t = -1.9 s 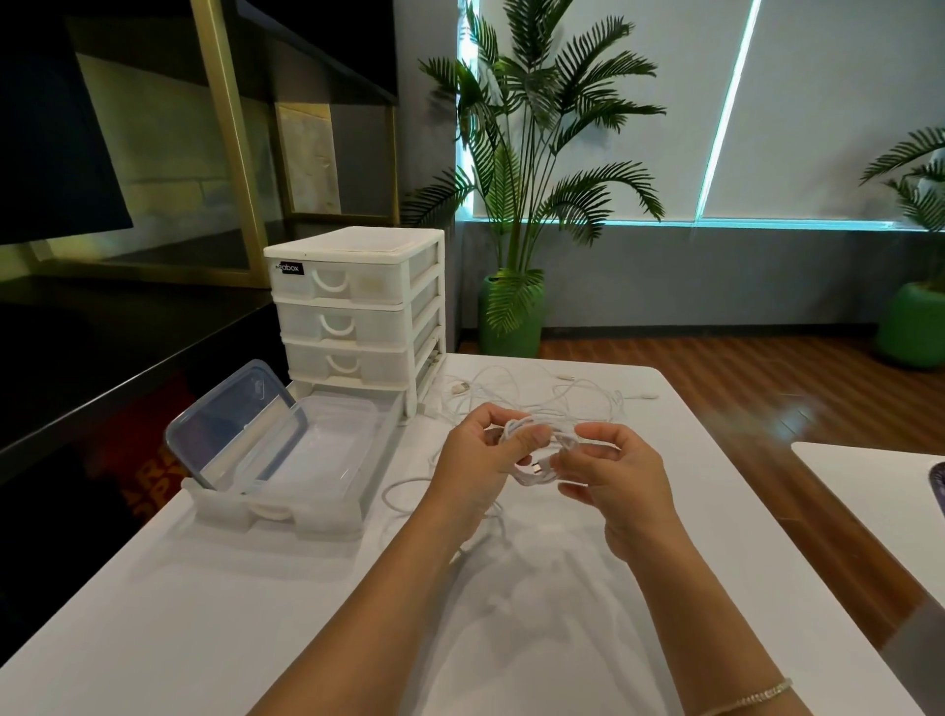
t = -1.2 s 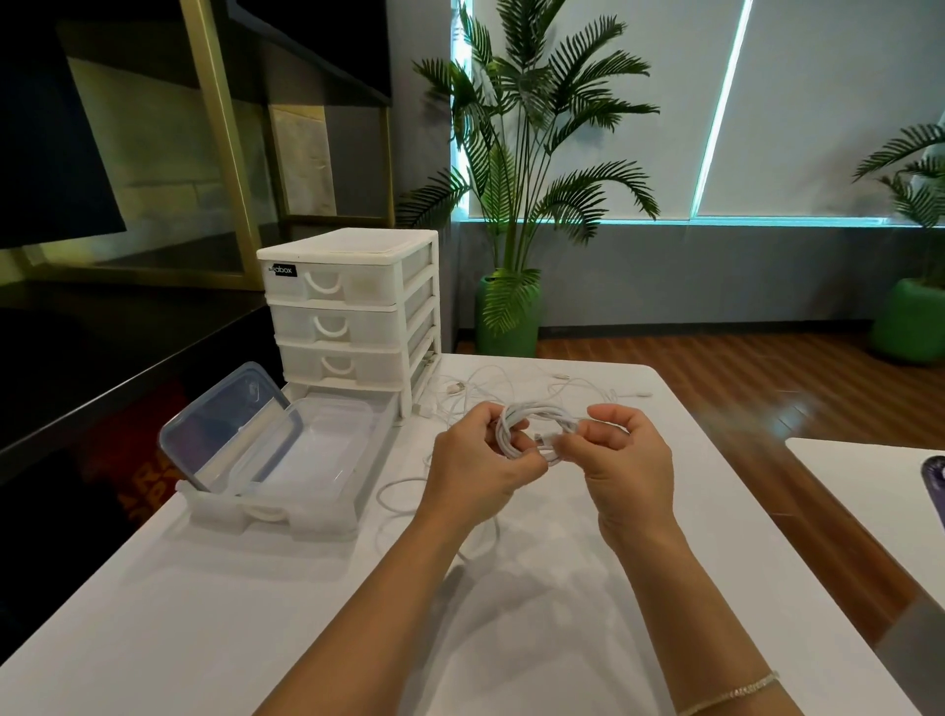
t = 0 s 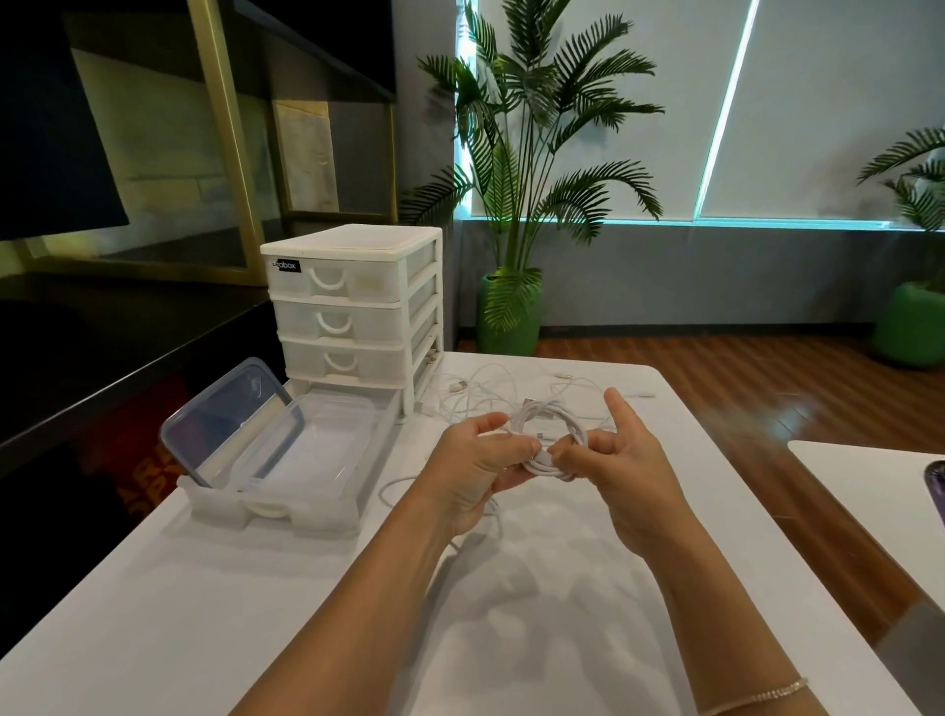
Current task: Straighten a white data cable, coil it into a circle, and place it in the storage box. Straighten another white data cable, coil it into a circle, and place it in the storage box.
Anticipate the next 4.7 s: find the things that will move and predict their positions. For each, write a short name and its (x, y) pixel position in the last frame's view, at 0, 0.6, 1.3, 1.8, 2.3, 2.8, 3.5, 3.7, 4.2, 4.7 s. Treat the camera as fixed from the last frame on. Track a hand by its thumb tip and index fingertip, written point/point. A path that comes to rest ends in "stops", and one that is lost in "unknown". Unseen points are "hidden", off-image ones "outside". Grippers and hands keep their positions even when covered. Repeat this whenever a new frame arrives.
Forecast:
white data cable: (548, 438) (555, 443) (557, 424) (544, 425) (442, 384) (343, 413) (336, 448) (332, 448) (322, 445) (322, 445)
white data cable: (402, 495) (402, 495) (402, 495) (402, 495) (402, 495) (402, 495) (402, 495) (402, 495) (485, 445) (502, 415)
left hand: (541, 442)/(516, 416) (556, 446)/(522, 404) (540, 425)/(511, 411) (529, 418)/(506, 413) (433, 367)/(419, 364) (336, 394)/(332, 399) (328, 417)/(315, 426) (353, 371)/(357, 377) (496, 416)/(481, 448) (467, 344)/(508, 367)
right hand: (544, 445)/(595, 382) (541, 460)/(561, 438) (537, 444)/(574, 405) (532, 420)/(569, 395) (546, 426)/(544, 421) (501, 408)/(497, 404) (497, 419)/(495, 412) (469, 451)/(475, 430) (497, 435)/(491, 431) (516, 407)/(515, 421)

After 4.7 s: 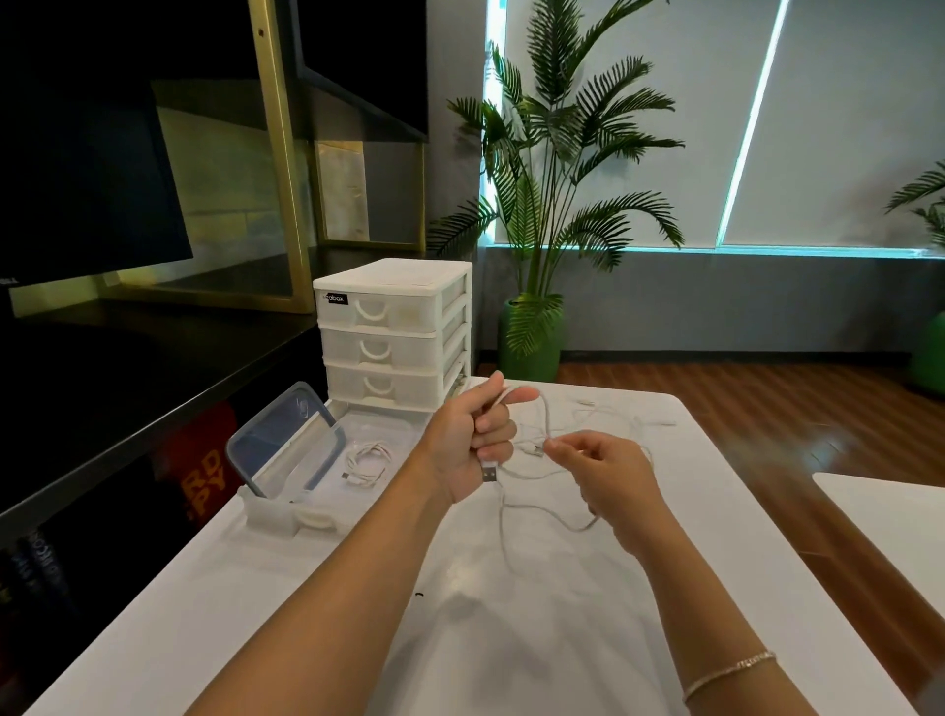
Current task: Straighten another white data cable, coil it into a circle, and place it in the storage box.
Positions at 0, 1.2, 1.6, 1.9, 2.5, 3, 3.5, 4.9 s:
white data cable: (532, 440) (540, 470) (540, 462) (517, 457) (496, 470) (530, 472) (523, 464) (531, 477)
left hand: (499, 374)/(537, 396) (539, 429)/(544, 407) (540, 428)/(521, 485) (502, 408)/(492, 452) (465, 397)/(503, 395) (526, 427)/(531, 461) (504, 408)/(485, 467) (539, 433)/(547, 474)
right hand: (543, 433)/(541, 445) (529, 456)/(527, 450) (536, 463)/(545, 451) (533, 445)/(532, 460) (493, 485)/(513, 512) (527, 467)/(528, 453) (535, 452)/(532, 438) (525, 477)/(539, 468)

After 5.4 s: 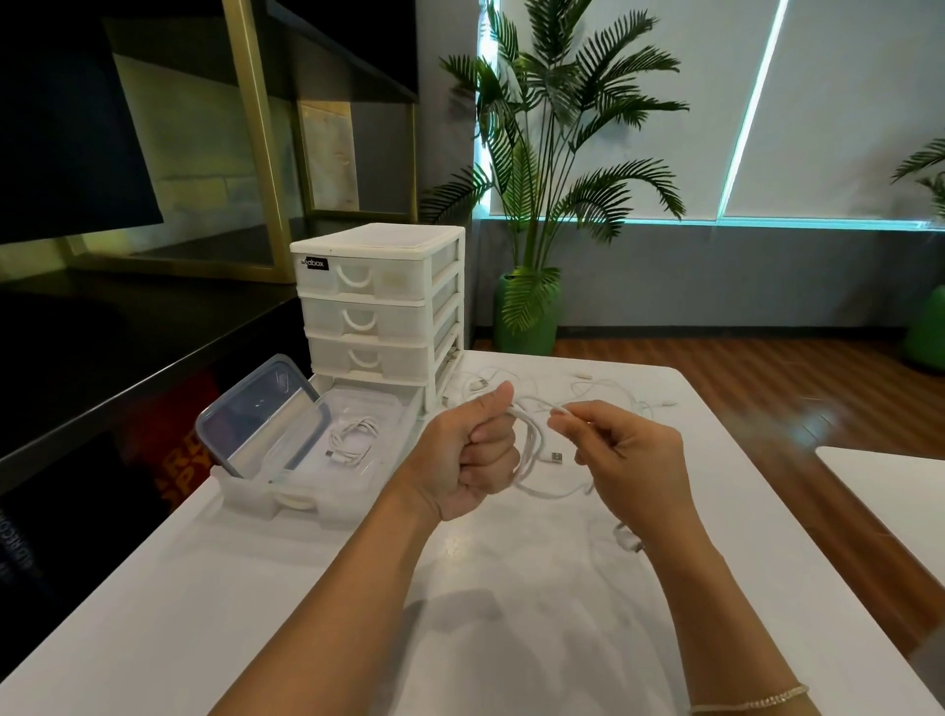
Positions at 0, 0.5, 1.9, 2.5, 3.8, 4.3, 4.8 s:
white data cable: (527, 438) (477, 409) (493, 421) (469, 400) (543, 466) (561, 463) (604, 467)
left hand: (505, 385)/(477, 440) (423, 370)/(469, 359) (490, 368)/(468, 426) (425, 372)/(468, 354) (544, 424)/(555, 486) (560, 496)/(565, 497) (610, 452)/(604, 422)
right hand: (551, 414)/(548, 407) (525, 465)/(524, 468) (596, 435)/(579, 423) (578, 438)/(556, 427) (561, 439)/(545, 441) (569, 403)/(559, 407) (625, 403)/(612, 401)

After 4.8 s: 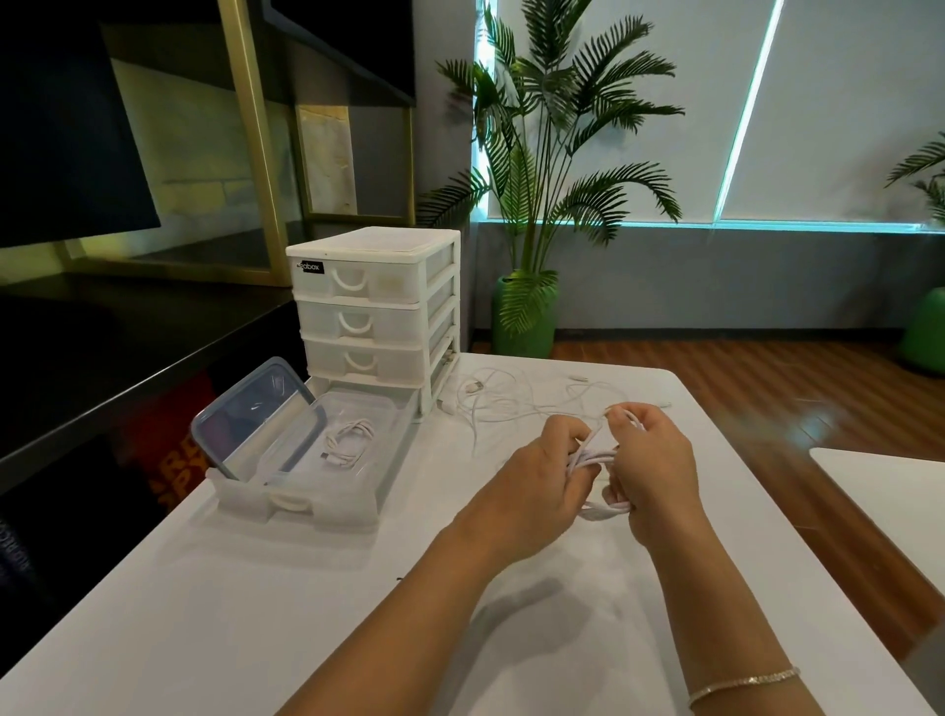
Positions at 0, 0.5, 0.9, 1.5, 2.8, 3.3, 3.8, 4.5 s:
white data cable: (595, 468) (599, 468) (570, 450) (546, 426) (570, 472) (595, 489) (530, 433) (540, 437)
left hand: (601, 453)/(595, 424) (604, 448)/(594, 435) (564, 412)/(576, 438) (534, 390)/(549, 408) (580, 464)/(584, 453) (594, 467)/(611, 440) (523, 408)/(517, 392) (536, 426)/(546, 428)
right hand: (616, 405)/(604, 403) (598, 396)/(592, 416) (563, 438)/(577, 398) (524, 439)/(529, 441) (638, 407)/(606, 433) (590, 435)/(556, 439) (506, 457)/(518, 420) (560, 429)/(560, 431)

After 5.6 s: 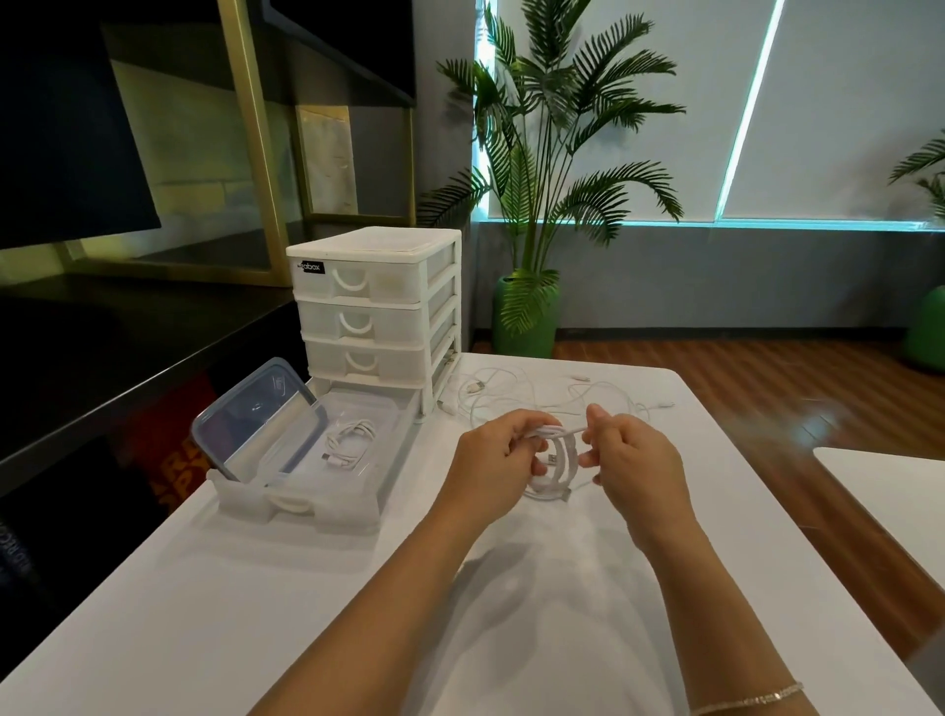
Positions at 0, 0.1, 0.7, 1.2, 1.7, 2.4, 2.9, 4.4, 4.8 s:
white data cable: (551, 461) (559, 465) (574, 488) (522, 452) (549, 466) (533, 456) (527, 449) (526, 453) (509, 451)
left hand: (532, 430)/(555, 416) (542, 438)/(564, 427) (574, 460)/(583, 424) (511, 420)/(513, 419) (559, 453)/(548, 446) (542, 440)/(549, 445) (558, 454)/(538, 435) (543, 457)/(543, 438) (551, 459)/(534, 431)
right hand: (596, 397)/(580, 427) (597, 397)/(580, 429) (573, 420)/(563, 455) (520, 466)/(550, 407) (550, 451)/(567, 411) (543, 448)/(545, 436) (548, 441)/(539, 441) (569, 438)/(555, 435) (538, 448)/(547, 435)

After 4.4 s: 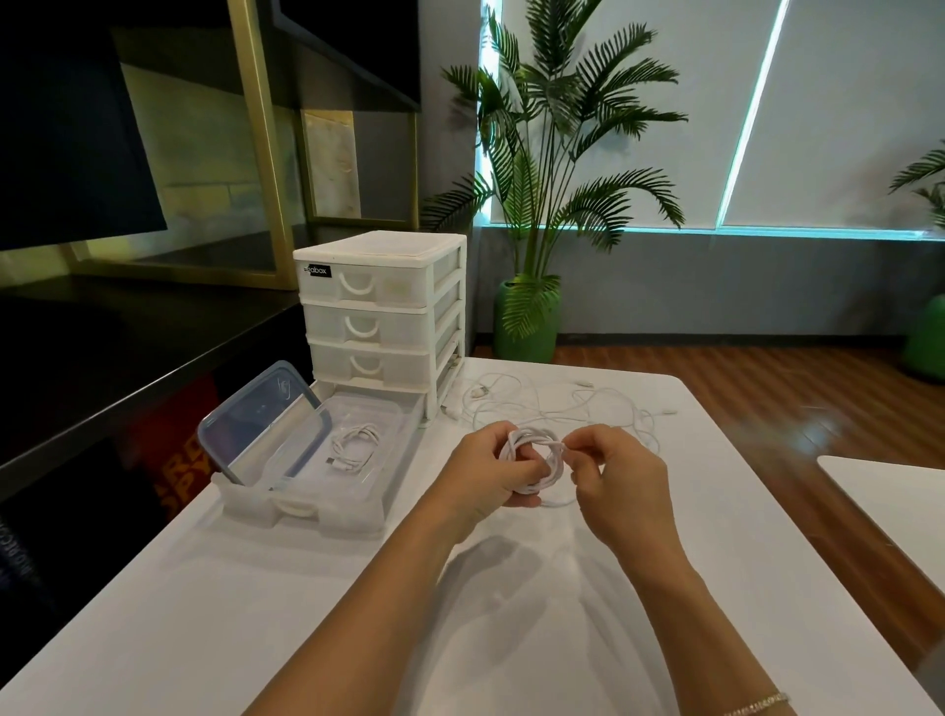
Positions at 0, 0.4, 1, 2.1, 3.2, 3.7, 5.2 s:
white data cable: (532, 459) (516, 457) (514, 447) (522, 450) (538, 464) (540, 472) (553, 459)
left hand: (549, 463)/(549, 444) (557, 466)/(540, 437) (543, 458)/(532, 431) (556, 463)/(542, 438) (529, 426)/(548, 442) (535, 440)/(559, 457) (534, 420)/(554, 432)
right hand: (575, 445)/(561, 441) (545, 454)/(554, 441) (540, 466)/(566, 444) (543, 460)/(538, 458) (554, 465)/(564, 459) (561, 453)/(570, 402) (549, 451)/(542, 439)

